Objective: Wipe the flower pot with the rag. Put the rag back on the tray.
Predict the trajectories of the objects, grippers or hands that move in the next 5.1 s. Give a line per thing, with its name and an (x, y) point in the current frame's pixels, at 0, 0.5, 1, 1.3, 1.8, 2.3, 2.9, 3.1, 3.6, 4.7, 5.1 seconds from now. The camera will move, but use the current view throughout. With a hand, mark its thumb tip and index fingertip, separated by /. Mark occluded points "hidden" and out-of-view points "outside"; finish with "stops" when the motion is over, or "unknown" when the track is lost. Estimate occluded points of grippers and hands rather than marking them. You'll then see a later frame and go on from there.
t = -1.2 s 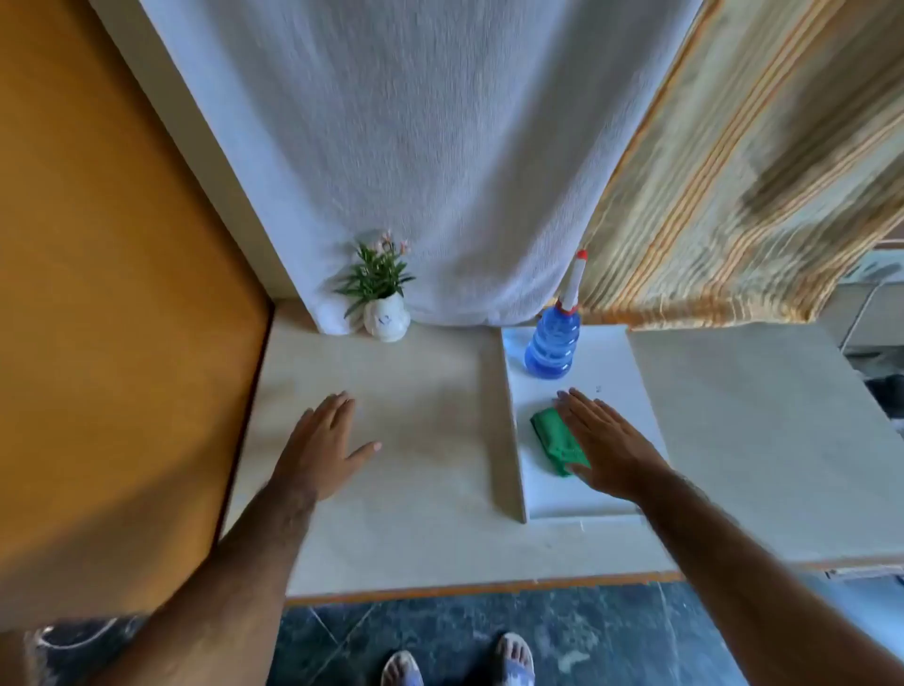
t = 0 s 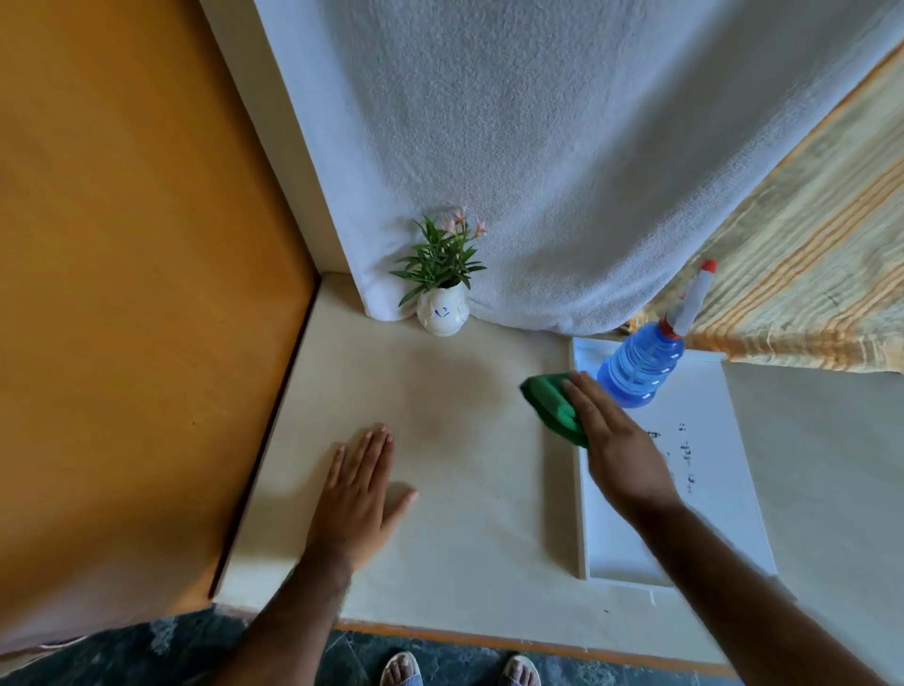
green rag: (557, 407) (439, 335) (445, 335) (441, 331) (437, 343) (439, 353) (428, 340) (446, 338) (462, 331) (471, 348) (554, 413)
right hand: (593, 432)/(569, 382) (468, 348)/(445, 320) (459, 346)/(439, 328) (453, 341)/(432, 326) (450, 348)/(427, 337) (462, 362)/(432, 345) (446, 341)/(421, 328) (460, 340)/(436, 332) (477, 341)/(453, 327) (502, 354)/(471, 336) (600, 427)/(564, 389)

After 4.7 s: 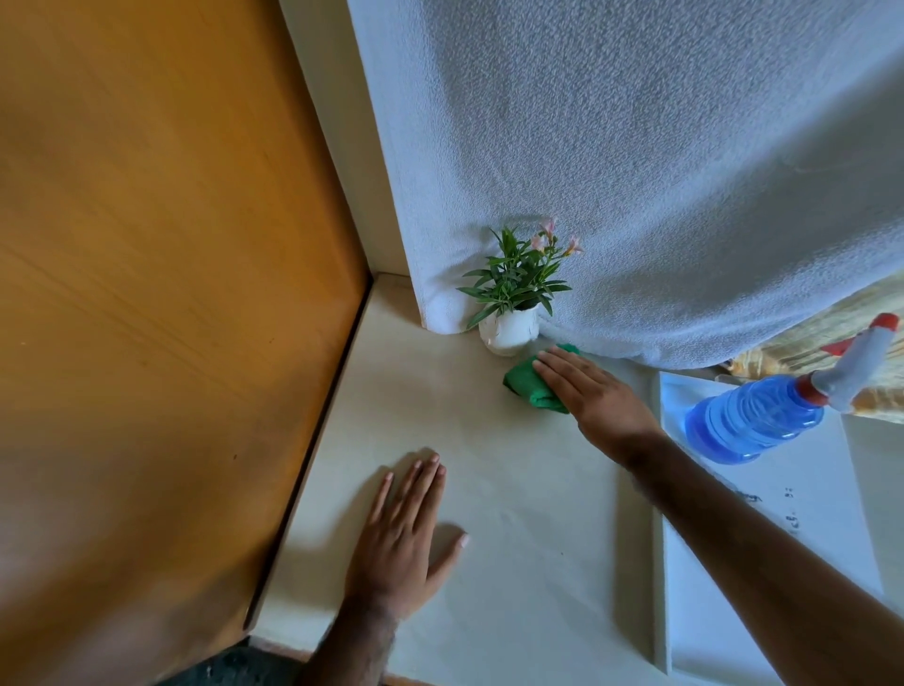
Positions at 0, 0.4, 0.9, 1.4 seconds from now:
green rag: (542, 379) (643, 474) (753, 566) (767, 588)
right hand: (580, 392)/(542, 364) (702, 499)/(659, 448) (770, 620)/(764, 554) (721, 630)/(770, 546)

